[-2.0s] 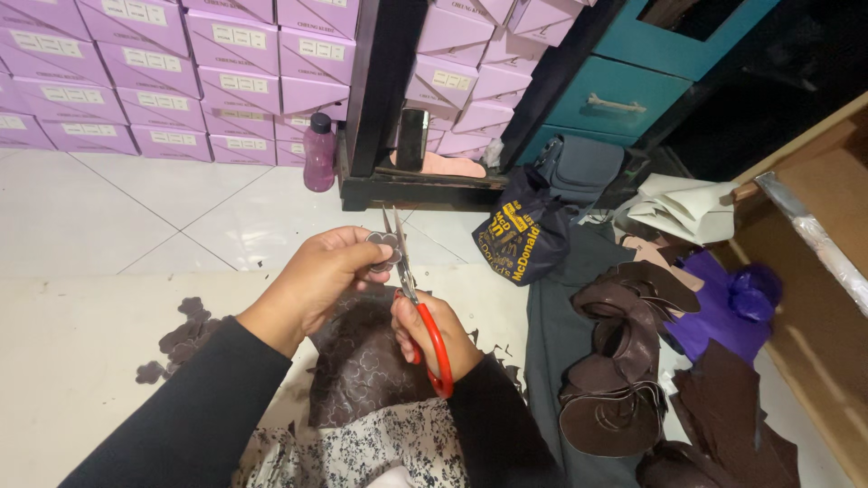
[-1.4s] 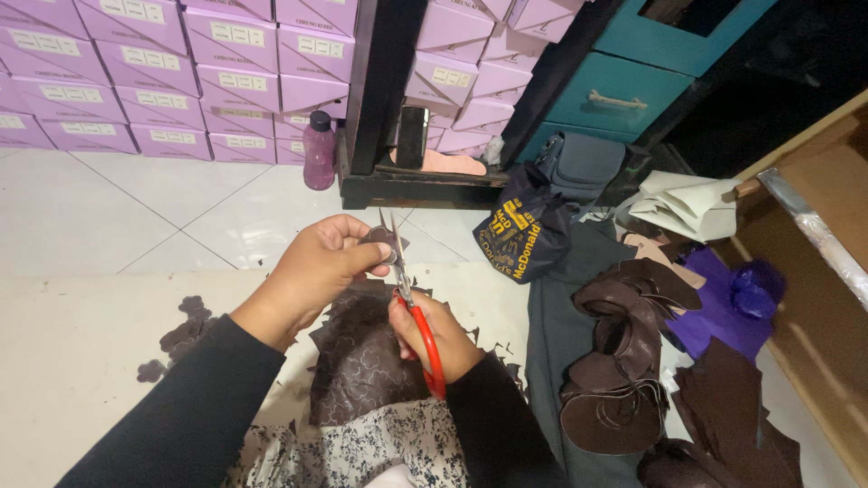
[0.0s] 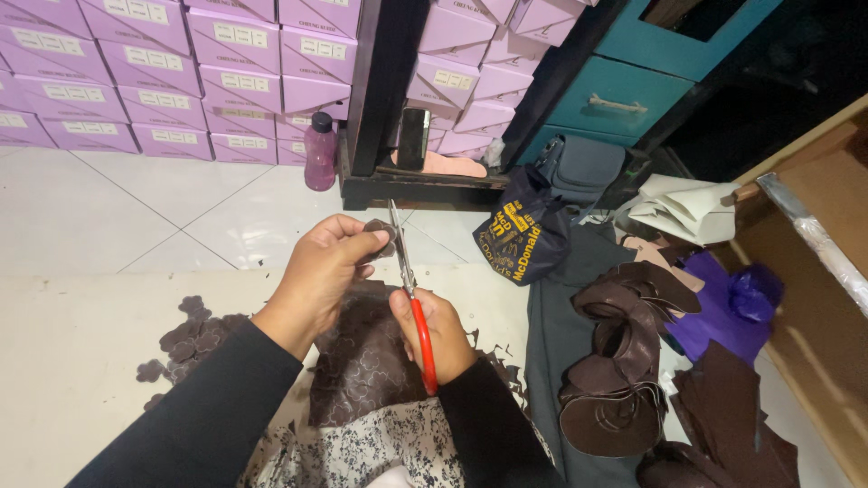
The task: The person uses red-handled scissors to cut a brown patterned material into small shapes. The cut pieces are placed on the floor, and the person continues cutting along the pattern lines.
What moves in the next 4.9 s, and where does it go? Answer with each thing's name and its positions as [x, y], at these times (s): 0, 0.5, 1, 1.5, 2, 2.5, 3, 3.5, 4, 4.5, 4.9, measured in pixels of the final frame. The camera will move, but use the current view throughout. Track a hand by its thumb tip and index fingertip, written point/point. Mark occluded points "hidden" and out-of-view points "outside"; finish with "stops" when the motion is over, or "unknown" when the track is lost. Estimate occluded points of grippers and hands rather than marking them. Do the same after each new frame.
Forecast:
red-handled scissors: [411, 291] [440, 318] [420, 327] [429, 320] [398, 352] [457, 333] [383, 321] [357, 201] [241, 278] [269, 376] [329, 354]
small brown flower cutout: [380, 237] [410, 266] [388, 272] [393, 260] [359, 292] [422, 268] [348, 254] [321, 142] [189, 199] [233, 301] [302, 297]
left hand: [375, 238]/[364, 238] [414, 262]/[402, 260] [397, 268]/[389, 263] [394, 269]/[396, 260] [363, 305]/[360, 278] [436, 277]/[426, 253] [353, 257]/[346, 226] [331, 155]/[326, 132] [191, 208]/[190, 194] [250, 299]/[248, 289] [298, 290]/[301, 289]
right hand: [390, 296]/[395, 325] [426, 316]/[429, 347] [410, 331]/[410, 356] [411, 335]/[419, 366] [378, 360]/[380, 388] [447, 340]/[440, 362] [368, 315]/[374, 346] [341, 200]/[350, 232] [212, 281]/[236, 315] [250, 387]/[260, 409] [307, 351]/[305, 376]

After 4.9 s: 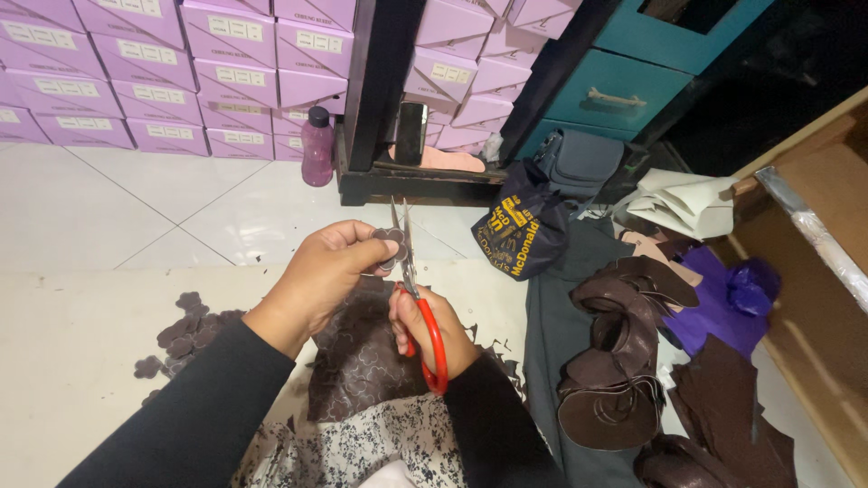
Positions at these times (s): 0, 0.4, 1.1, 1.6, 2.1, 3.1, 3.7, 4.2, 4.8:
red-handled scissors: [414, 291] [397, 284] [372, 275] [388, 264] [411, 259] [405, 254] [443, 230] [459, 225] [469, 222]
small brown flower cutout: [389, 245] [373, 243] [347, 232] [366, 220] [390, 217] [380, 213] [382, 193] [416, 210] [292, 216]
left hand: [387, 239]/[388, 239] [375, 238]/[374, 239] [349, 231]/[345, 232] [366, 220]/[362, 221] [390, 215]/[385, 217] [379, 207]/[377, 210] [387, 195]/[389, 184] [416, 222]/[416, 201] [300, 218]/[283, 228]
right hand: [399, 287]/[392, 311] [380, 276]/[376, 302] [354, 274]/[349, 294] [370, 262]/[372, 291] [399, 256]/[392, 283] [391, 255]/[383, 279] [426, 223]/[412, 248] [429, 229]/[427, 234] [445, 222]/[439, 237]

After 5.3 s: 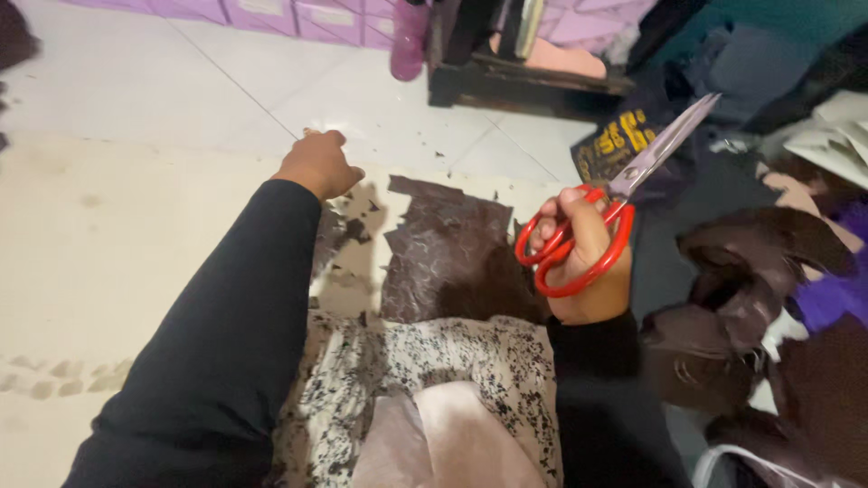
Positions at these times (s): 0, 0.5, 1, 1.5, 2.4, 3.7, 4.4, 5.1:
red-handled scissors: [610, 203] [702, 253] [687, 246] [628, 254] [553, 228] [569, 258] [552, 210] [583, 216]
brown flower-patterned strip: hidden hidden hidden hidden hidden [465, 247] [501, 221] [517, 218]
large brown flower-patterned sheet: [448, 264] [464, 264] [465, 252] [460, 266] [430, 276] [438, 313] stops
left hand: [367, 176]/[343, 144] [423, 271]/[418, 262] [418, 250]/[410, 235] [411, 248]/[405, 246] [403, 294]/[414, 282] [459, 234]/[469, 221] [523, 189]/[516, 191] [525, 186]/[528, 193]
right hand: [576, 196]/[567, 204] [672, 239]/[650, 249] [673, 240]/[642, 255] [595, 247]/[581, 276] [523, 229]/[525, 260] [542, 256]/[530, 279] [514, 219]/[534, 214] [527, 223]/[549, 227]

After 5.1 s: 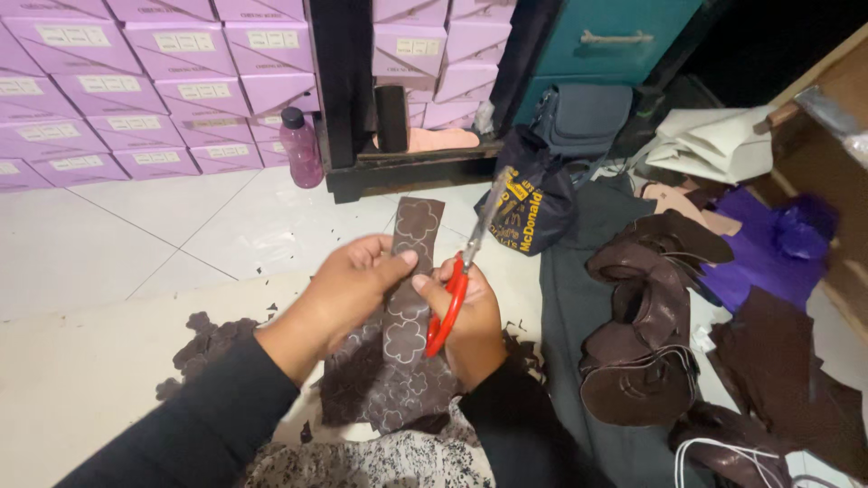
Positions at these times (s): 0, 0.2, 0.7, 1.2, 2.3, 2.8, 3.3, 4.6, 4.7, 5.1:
red-handled scissors: [464, 264] [454, 269] [446, 238] [398, 311] [410, 324] [406, 322] [413, 323] [412, 339] stops
brown flower-patterned strip: [411, 281] [396, 278] [360, 311] [332, 299] [365, 326] [349, 318] [337, 316] [319, 317] [322, 324] [333, 320]
left hand: [408, 254]/[416, 258] [392, 248]/[404, 257] [377, 276]/[389, 276] [343, 258]/[350, 256] [369, 268]/[367, 277] [353, 262]/[357, 274] [354, 260]/[356, 273] [358, 277]/[363, 288] [365, 286]/[370, 295] [367, 285]/[376, 295]
right hand: [420, 283]/[441, 281] [419, 284]/[432, 282] [404, 258]/[422, 262] [373, 323]/[379, 336] [392, 325]/[388, 346] [386, 325]/[394, 352] [394, 333]/[411, 359] [393, 352]/[421, 369] stops

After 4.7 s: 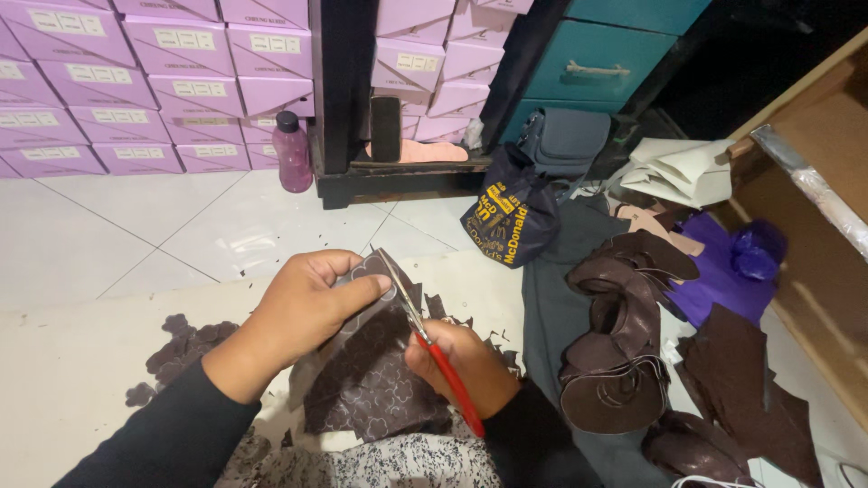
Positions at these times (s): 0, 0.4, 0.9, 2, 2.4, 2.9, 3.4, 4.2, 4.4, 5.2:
red-handled scissors: [425, 338] [429, 335] [429, 334] [440, 319] [441, 321] [445, 314] [441, 319] [428, 315] stops
brown flower-patterned strip: [339, 319] [349, 315] [350, 319] [396, 343] [371, 340] [420, 252] [394, 252] [339, 277] [339, 280] [337, 285]
left hand: [383, 282]/[385, 292] [384, 282]/[390, 292] [387, 283]/[395, 292] [413, 271]/[429, 276] [404, 272]/[408, 271] [413, 272]/[465, 308] [404, 260]/[457, 271] [399, 260]/[404, 301] [398, 260]/[403, 300] [392, 260]/[401, 296]
right hand: [409, 349]/[425, 366] [413, 349]/[429, 364] [416, 348]/[426, 366] [419, 337]/[431, 348] [422, 333]/[435, 348] [424, 327]/[424, 327] [415, 329]/[416, 339] [404, 319]/[402, 338] [409, 314]/[402, 337] [417, 312]/[396, 328]

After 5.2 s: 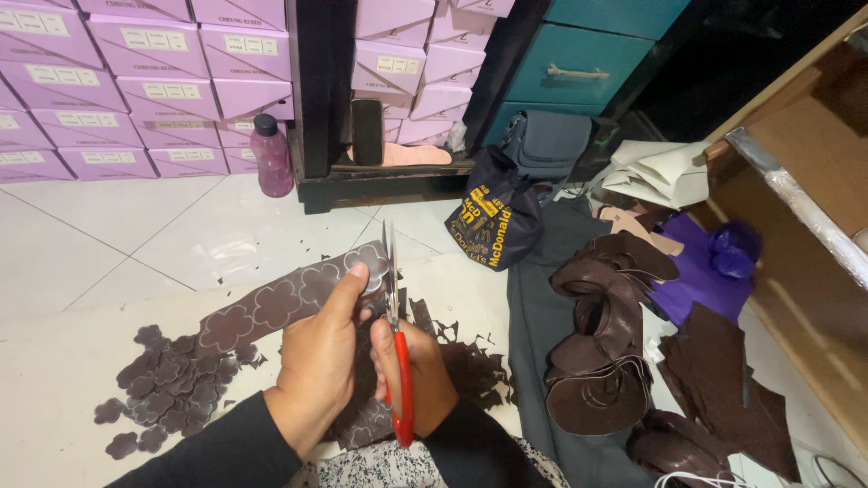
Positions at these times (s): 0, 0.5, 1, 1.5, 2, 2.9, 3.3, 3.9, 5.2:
red-handled scissors: [396, 325] [398, 328] [407, 330] [410, 328] [405, 328] [417, 323] stops
brown flower-patterned strip: [293, 298] [288, 286] [278, 275] [293, 272] [285, 268] [302, 240] [300, 243] [297, 245] [295, 265]
left hand: [353, 271]/[364, 308] [367, 275]/[373, 280] [366, 272]/[367, 266] [376, 276]/[377, 281] [371, 275]/[369, 273] [378, 273]/[382, 273] [377, 276]/[379, 273] [370, 271]/[343, 314] [371, 266]/[376, 277]
right hand: [380, 325]/[360, 341] [381, 331]/[390, 367] [389, 335]/[401, 366] [396, 333]/[402, 363] [392, 333]/[399, 365] [404, 328]/[406, 354] [403, 331]/[412, 359] [400, 333]/[406, 358] [394, 327]/[399, 360]

